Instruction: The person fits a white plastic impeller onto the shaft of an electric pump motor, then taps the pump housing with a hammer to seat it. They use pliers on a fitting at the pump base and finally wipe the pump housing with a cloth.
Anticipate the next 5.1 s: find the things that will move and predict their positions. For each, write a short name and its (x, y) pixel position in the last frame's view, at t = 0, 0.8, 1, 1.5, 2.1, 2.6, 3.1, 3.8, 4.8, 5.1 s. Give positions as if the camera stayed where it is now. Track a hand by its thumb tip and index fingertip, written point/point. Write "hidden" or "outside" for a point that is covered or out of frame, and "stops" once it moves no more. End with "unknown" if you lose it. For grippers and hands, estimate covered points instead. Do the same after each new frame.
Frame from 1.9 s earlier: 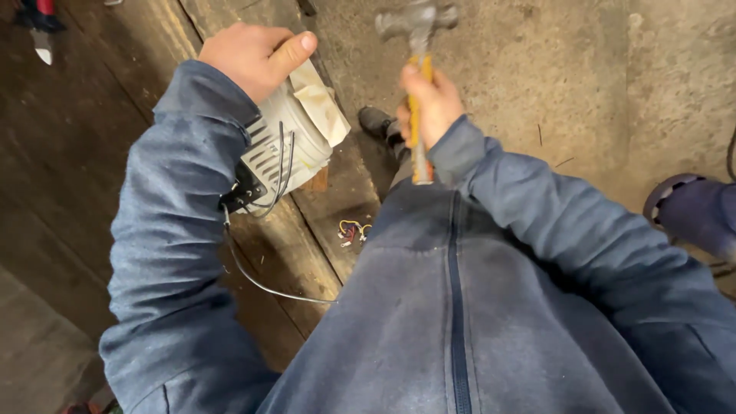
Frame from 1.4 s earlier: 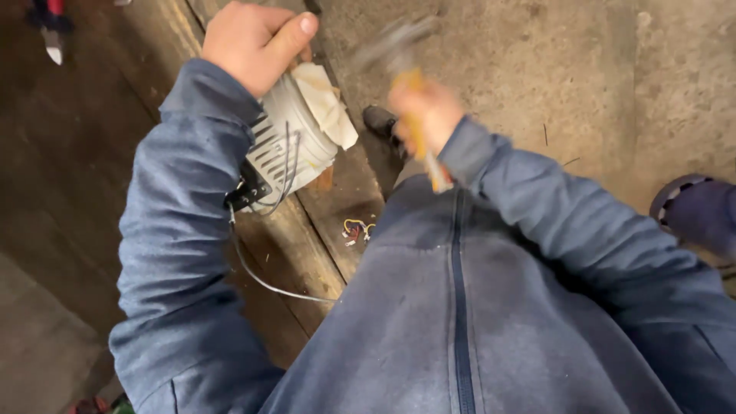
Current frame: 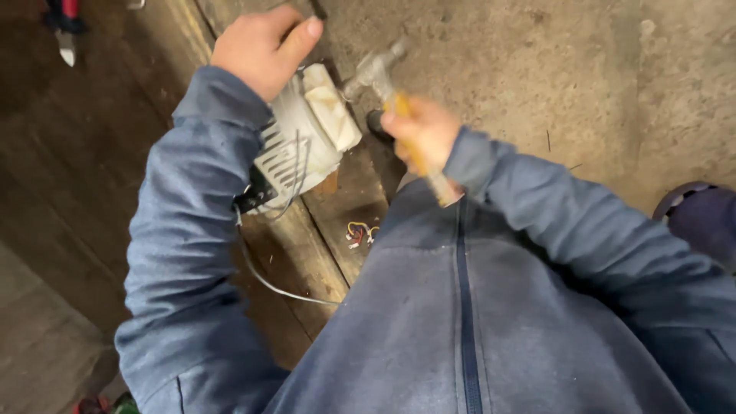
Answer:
ball-peen hammer with yellow handle: (398, 106) (438, 84) (404, 106) (425, 105) (426, 98) (416, 82) (379, 120) (398, 110) (405, 117) (411, 111)
left hand: (321, 30)/(305, 38) (331, 50)/(304, 67) (318, 23)/(302, 45) (327, 55)/(314, 54) (329, 38)/(314, 55) (310, 28)/(297, 32) (314, 35)/(299, 43) (323, 52)/(310, 53) (329, 64)/(302, 78) (323, 41)/(311, 46)
right hand: (404, 100)/(405, 109) (433, 79)/(421, 99) (402, 101)/(395, 123) (417, 100)/(410, 122) (422, 90)/(409, 111) (412, 84)/(397, 101) (385, 110)/(372, 129) (397, 103)/(388, 119) (402, 113)/(397, 129) (411, 104)/(409, 117)

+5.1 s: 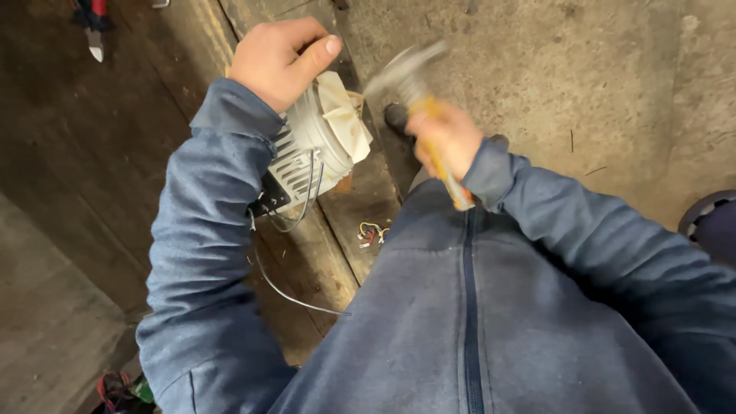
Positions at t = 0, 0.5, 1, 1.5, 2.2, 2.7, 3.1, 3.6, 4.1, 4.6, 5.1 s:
ball-peen hammer with yellow handle: (425, 115) (420, 120) (449, 96) (447, 90) (442, 117) (460, 96) (441, 117) (458, 139) (467, 150) (460, 145) (459, 129)
left hand: (338, 46)/(327, 49) (334, 49)/(320, 50) (334, 54)/(319, 56) (336, 54)/(321, 56) (339, 62)/(325, 64) (337, 54)/(321, 58) (337, 58)/(322, 60) (347, 91)/(337, 88) (346, 88)/(337, 79) (341, 74)/(333, 68) (347, 85)/(340, 78)
right hand: (426, 108)/(423, 120) (416, 119)/(418, 127) (434, 96)/(431, 111) (434, 90)/(424, 112) (432, 110)/(427, 129) (441, 94)/(433, 117) (431, 107)/(424, 130) (451, 130)/(445, 148) (459, 147)/(455, 158) (449, 144)/(451, 152) (446, 135)/(447, 137)

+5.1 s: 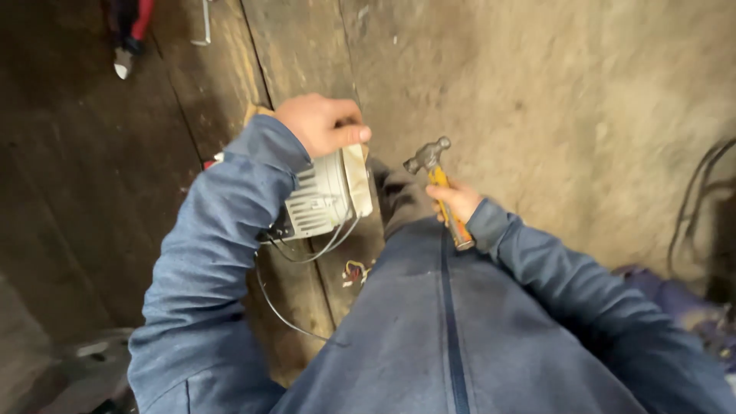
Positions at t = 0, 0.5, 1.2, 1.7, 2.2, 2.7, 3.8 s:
ball-peen hammer with yellow handle: (439, 184) (400, 63) (280, 29) (275, 20) (269, 10) stops
left hand: (366, 135)/(356, 128) (208, 156)/(194, 127) (376, 259)/(369, 255) (487, 266)/(490, 261) (455, 277)/(446, 276) (420, 235)/(414, 233) (438, 142)/(434, 149)
right hand: (430, 188)/(429, 190) (409, 96)/(405, 56) (307, 38)/(286, 30) (455, 224)/(448, 201) (445, 296)/(439, 273) (409, 242)/(404, 233) outside

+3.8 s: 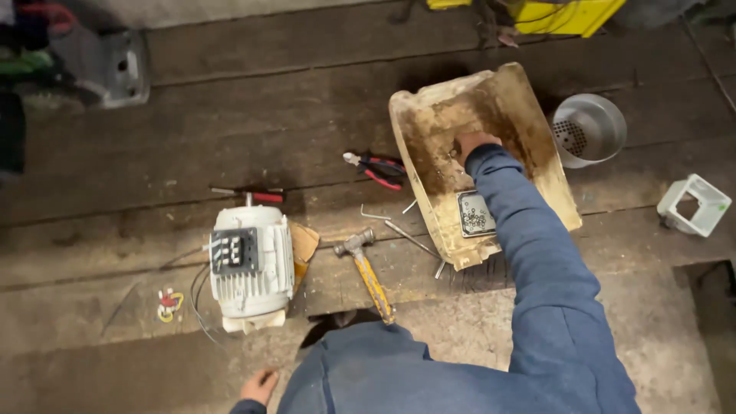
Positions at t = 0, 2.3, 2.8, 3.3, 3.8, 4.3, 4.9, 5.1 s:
circlip pliers with dark red handles: hidden hidden hidden outside (339, 364) outside outside outside
right hand: (456, 154)/(456, 141) outside outside (272, 55)/(288, 10) (341, 314)/(339, 303) outside/(325, 364) outside outside

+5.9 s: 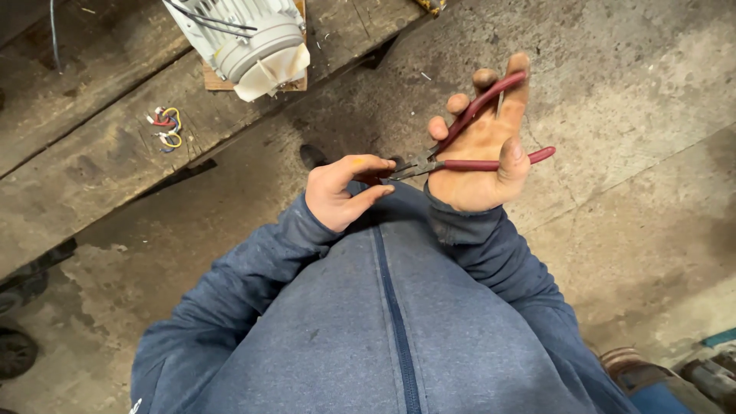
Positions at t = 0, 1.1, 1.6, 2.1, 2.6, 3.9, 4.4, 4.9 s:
right hand: (517, 145)/(521, 68) (520, 154)/(523, 74) (524, 151)/(528, 70) (509, 163)/(531, 74) (497, 147)/(517, 49) (500, 149)/(535, 71) (503, 148)/(535, 75) (506, 146)/(517, 71)

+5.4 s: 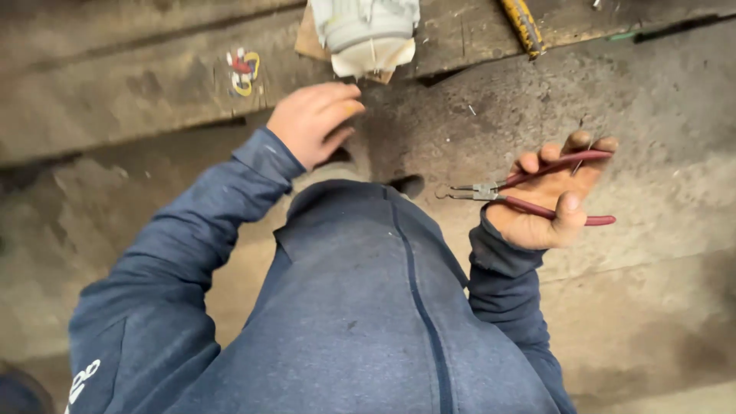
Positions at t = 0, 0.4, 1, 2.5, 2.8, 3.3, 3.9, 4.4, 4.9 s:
circlip pliers with dark red handles: (522, 191) (446, 187) (400, 131) (398, 88) (405, 87) (407, 85) (408, 86) (397, 87) (399, 79)
small metal circlip: (443, 192) (384, 160) (365, 85) hidden hidden hidden hidden hidden hidden
left hand: (350, 131)/(361, 107) (339, 42)/(356, 35) (389, 38)/(401, 31) (393, 43)/(397, 27) (396, 40)/(396, 27) (310, 118)/(322, 112) (338, 115)/(371, 81) (336, 95)/(375, 82) (333, 93)/(373, 81)
right hand: (575, 197)/(608, 145) (482, 201)/(530, 175) (381, 130)/(460, 150) (376, 71)/(455, 103) (382, 61)/(458, 99) (385, 68)/(460, 95) (389, 66)/(461, 94) (371, 72)/(451, 99) (367, 61)/(448, 83)

